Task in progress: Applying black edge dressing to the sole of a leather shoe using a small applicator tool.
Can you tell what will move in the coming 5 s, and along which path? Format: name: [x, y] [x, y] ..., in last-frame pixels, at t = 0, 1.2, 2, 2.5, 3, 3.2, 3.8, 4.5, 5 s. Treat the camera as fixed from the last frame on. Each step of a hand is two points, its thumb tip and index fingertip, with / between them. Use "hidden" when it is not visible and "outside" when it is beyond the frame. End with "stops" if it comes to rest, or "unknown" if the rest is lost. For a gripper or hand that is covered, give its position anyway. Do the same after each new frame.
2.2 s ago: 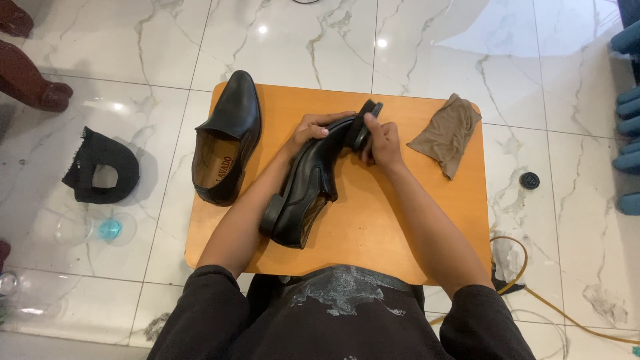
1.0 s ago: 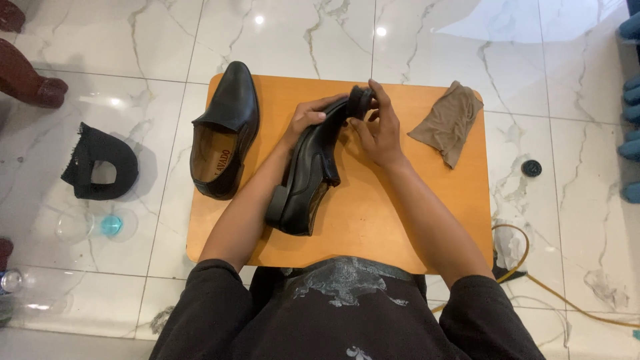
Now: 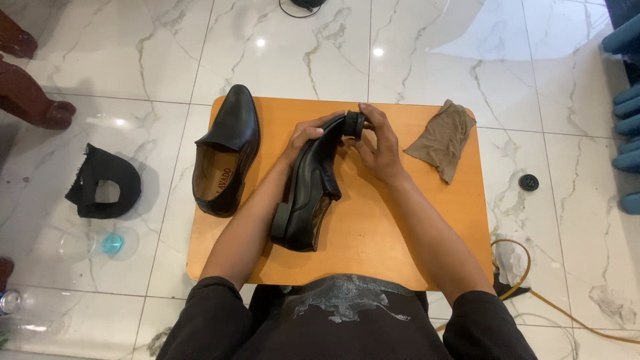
black shoe polish applicator brush: [353, 125] [352, 123] [352, 124] [350, 124] [347, 125] [347, 128] [349, 122] [343, 132] [341, 132]
right hand: [347, 136]/[362, 105] [346, 137]/[361, 104] [348, 136]/[358, 103] [343, 138]/[356, 105] [343, 139]/[354, 106] [343, 140]/[356, 105] [343, 136]/[356, 104] [336, 144]/[351, 108] [336, 145]/[345, 111]

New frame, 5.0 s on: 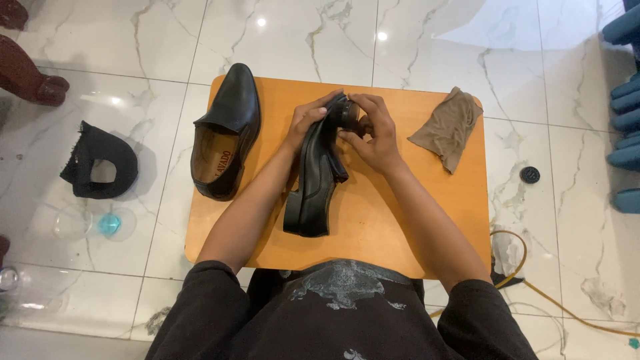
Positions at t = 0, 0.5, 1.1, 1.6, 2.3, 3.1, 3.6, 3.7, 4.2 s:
black shoe polish applicator brush: [347, 115] [341, 121] [341, 129] [341, 128] [348, 123] [350, 121] [352, 113] [346, 120] [355, 110]
right hand: [341, 128]/[352, 93] [342, 135]/[346, 99] [338, 144]/[341, 103] [343, 140]/[343, 103] [343, 139]/[348, 104] [335, 138]/[351, 101] [339, 128]/[355, 95] [337, 138]/[352, 98] [339, 128]/[356, 93]

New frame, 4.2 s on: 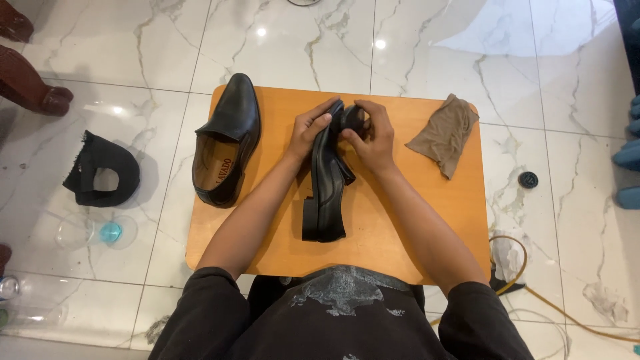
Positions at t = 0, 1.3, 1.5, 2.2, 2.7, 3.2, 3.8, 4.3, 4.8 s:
black leather loafer: [327, 173] [326, 173] [325, 176] [325, 175] [324, 176] [322, 174] [314, 178] stops
black shoe polish applicator brush: [353, 120] [347, 129] [346, 132] [351, 120] [355, 121] [351, 120] [343, 132] stops
left hand: [329, 114]/[337, 97] [331, 115]/[339, 98] [331, 115]/[339, 99] [331, 116]/[340, 100] [332, 115]/[342, 99] [332, 115]/[344, 100] [333, 121]/[349, 106] stops
right hand: [338, 137]/[354, 103] [336, 140]/[351, 105] [335, 144]/[351, 106] [337, 141]/[353, 104] [339, 140]/[356, 104] [337, 143]/[355, 104] [332, 151]/[351, 110] stops

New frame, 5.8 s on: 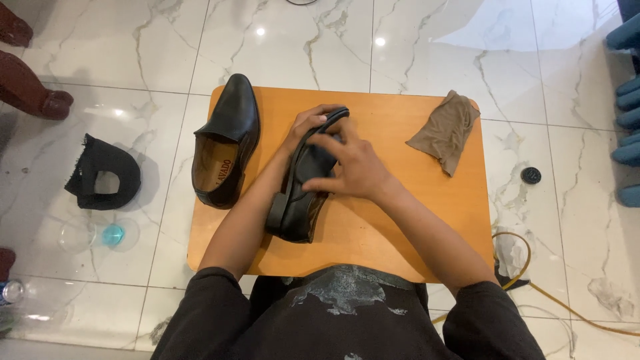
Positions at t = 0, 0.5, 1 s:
black shoe polish applicator brush: [316, 163] [311, 185] [290, 217]
right hand: [305, 190]/[308, 143] [301, 213]/[301, 161] [287, 243]/[288, 193]

